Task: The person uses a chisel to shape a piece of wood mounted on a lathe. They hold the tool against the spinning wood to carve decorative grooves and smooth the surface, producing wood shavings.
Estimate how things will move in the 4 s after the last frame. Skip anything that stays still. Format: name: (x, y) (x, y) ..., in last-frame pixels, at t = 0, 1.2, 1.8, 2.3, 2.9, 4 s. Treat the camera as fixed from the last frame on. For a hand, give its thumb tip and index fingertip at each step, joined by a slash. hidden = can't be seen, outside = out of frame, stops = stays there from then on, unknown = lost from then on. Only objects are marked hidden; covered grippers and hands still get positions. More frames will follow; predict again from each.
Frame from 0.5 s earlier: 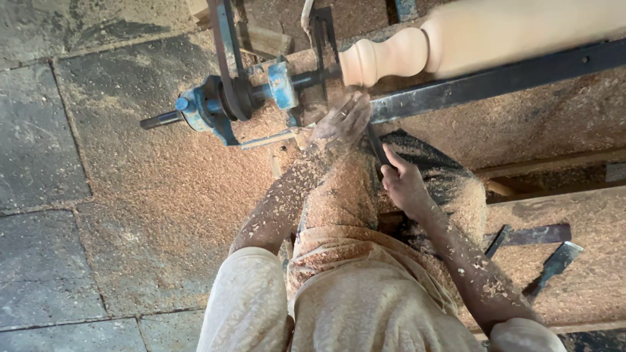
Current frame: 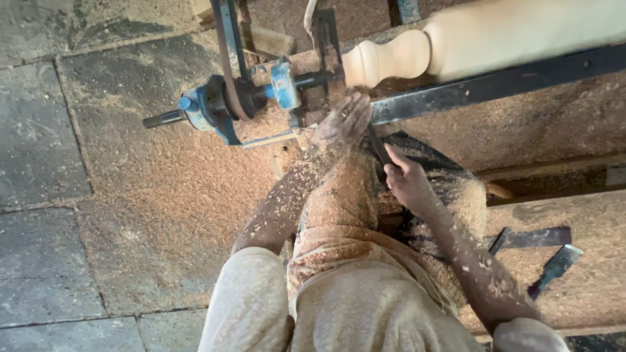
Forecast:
left hand: (361, 122)/(369, 105) (353, 131)/(370, 110) (361, 129)/(373, 111) (362, 131)/(374, 110) (360, 124)/(374, 111) (368, 133)/(375, 106)
right hand: (388, 169)/(388, 143) (379, 173)/(383, 151) (369, 179)/(376, 158) (374, 178)/(379, 157) (378, 175)/(383, 153) (385, 170)/(386, 147)

